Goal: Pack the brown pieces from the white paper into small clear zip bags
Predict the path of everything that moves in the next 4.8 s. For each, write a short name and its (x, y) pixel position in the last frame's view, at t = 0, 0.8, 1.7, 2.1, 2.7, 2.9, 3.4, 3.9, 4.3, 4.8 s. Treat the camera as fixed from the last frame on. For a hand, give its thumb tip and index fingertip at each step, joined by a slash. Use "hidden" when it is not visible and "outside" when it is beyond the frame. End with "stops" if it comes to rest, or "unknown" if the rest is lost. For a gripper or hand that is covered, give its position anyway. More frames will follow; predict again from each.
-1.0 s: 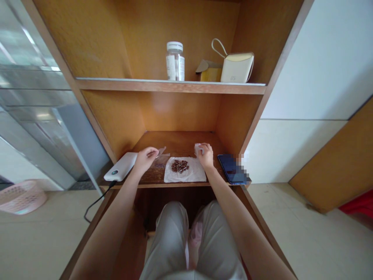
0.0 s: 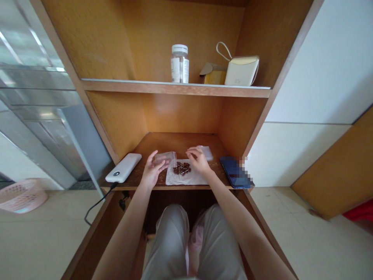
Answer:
left hand: (165, 162)/(158, 151) (167, 163)/(166, 157) (167, 164)/(167, 164) (168, 165)/(167, 164) (167, 163)/(166, 163) (168, 163)/(167, 163) (163, 161)/(161, 160) (169, 168)/(169, 156) (163, 164)/(164, 154) (167, 165)/(167, 157)
right hand: (188, 154)/(186, 154) (175, 160)/(175, 163) (170, 164)/(170, 166) (169, 165)/(170, 167) (175, 160)/(173, 159) (172, 162)/(168, 163) (175, 154)/(174, 155) (173, 152)/(173, 155) (172, 156)/(171, 158) unknown

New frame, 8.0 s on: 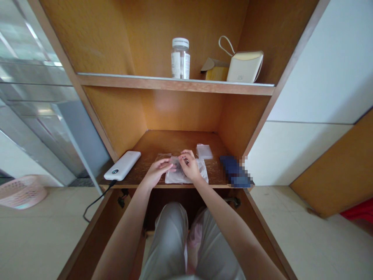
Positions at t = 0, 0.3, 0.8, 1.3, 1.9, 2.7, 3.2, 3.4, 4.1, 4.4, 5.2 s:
right hand: (181, 158)/(179, 159) (180, 157)/(179, 155) (177, 161)/(176, 164) (176, 162)/(176, 164) (177, 161)/(176, 164) (176, 162)/(175, 165) (174, 164)/(174, 165) (174, 164)/(174, 165) (176, 162)/(175, 164) (178, 159)/(176, 161) (180, 157)/(177, 160)

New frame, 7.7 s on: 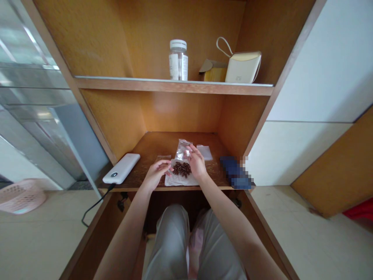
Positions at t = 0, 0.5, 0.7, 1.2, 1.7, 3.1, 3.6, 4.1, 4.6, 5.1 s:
small clear zip bag: (184, 151) (200, 148) (202, 151) stops
left hand: (171, 166)/(171, 163) (170, 165)/(171, 164) (171, 165)/(172, 164) (171, 165)/(171, 164) (170, 165)/(171, 164) (164, 162)/(163, 159) (163, 170)/(166, 168) (159, 156)/(158, 156) (161, 157)/(159, 158) (163, 161)/(161, 158)
right hand: (190, 152)/(190, 146) (203, 143)/(204, 139) (205, 146)/(205, 143) (206, 150)/(207, 144) (196, 155)/(199, 145) (195, 156)/(198, 147) (194, 156)/(198, 147) (194, 156)/(198, 147) (195, 155)/(198, 146) (195, 150)/(192, 148)

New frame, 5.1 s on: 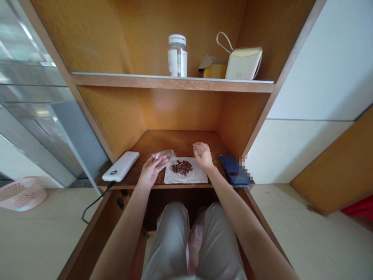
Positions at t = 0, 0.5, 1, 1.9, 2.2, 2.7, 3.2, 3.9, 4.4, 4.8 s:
left hand: (163, 159)/(161, 156) (163, 161)/(160, 157) (162, 163)/(162, 161) (164, 161)/(164, 161) (164, 162)/(164, 162) (166, 163)/(164, 163) (166, 162)/(164, 162) (169, 165)/(168, 154) (168, 166)/(163, 150) (167, 164)/(163, 155)
right hand: (195, 148)/(192, 146) (172, 158)/(173, 159) (173, 157)/(170, 157) (167, 162)/(164, 162) (167, 160)/(166, 162) (172, 158)/(171, 160) (174, 159)/(169, 161) (174, 153)/(173, 154) (171, 159)/(170, 159) (175, 156)/(173, 156)

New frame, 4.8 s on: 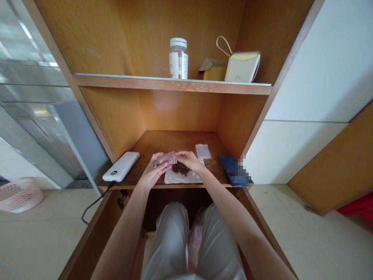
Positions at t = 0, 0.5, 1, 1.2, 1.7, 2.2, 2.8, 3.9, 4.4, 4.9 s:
small clear zip bag: (165, 160) (164, 161) (168, 162) (172, 160) (176, 158) (170, 161) (170, 157) (173, 159) (173, 161) (174, 164)
left hand: (167, 164)/(163, 155) (167, 163)/(164, 156) (171, 164)/(167, 156) (175, 163)/(172, 155) (182, 163)/(179, 155) (174, 162)/(169, 156) (172, 162)/(169, 152) (168, 158)/(169, 159) (168, 157)/(170, 158) (172, 162)/(172, 161)
right hand: (175, 156)/(173, 157) (189, 149)/(185, 147) (191, 150)/(184, 152) (190, 149)/(184, 152) (187, 151)/(181, 155) (187, 152)/(184, 154) (182, 157)/(181, 159) (185, 157)/(184, 158) (185, 155)/(182, 155) (181, 156)/(180, 154)

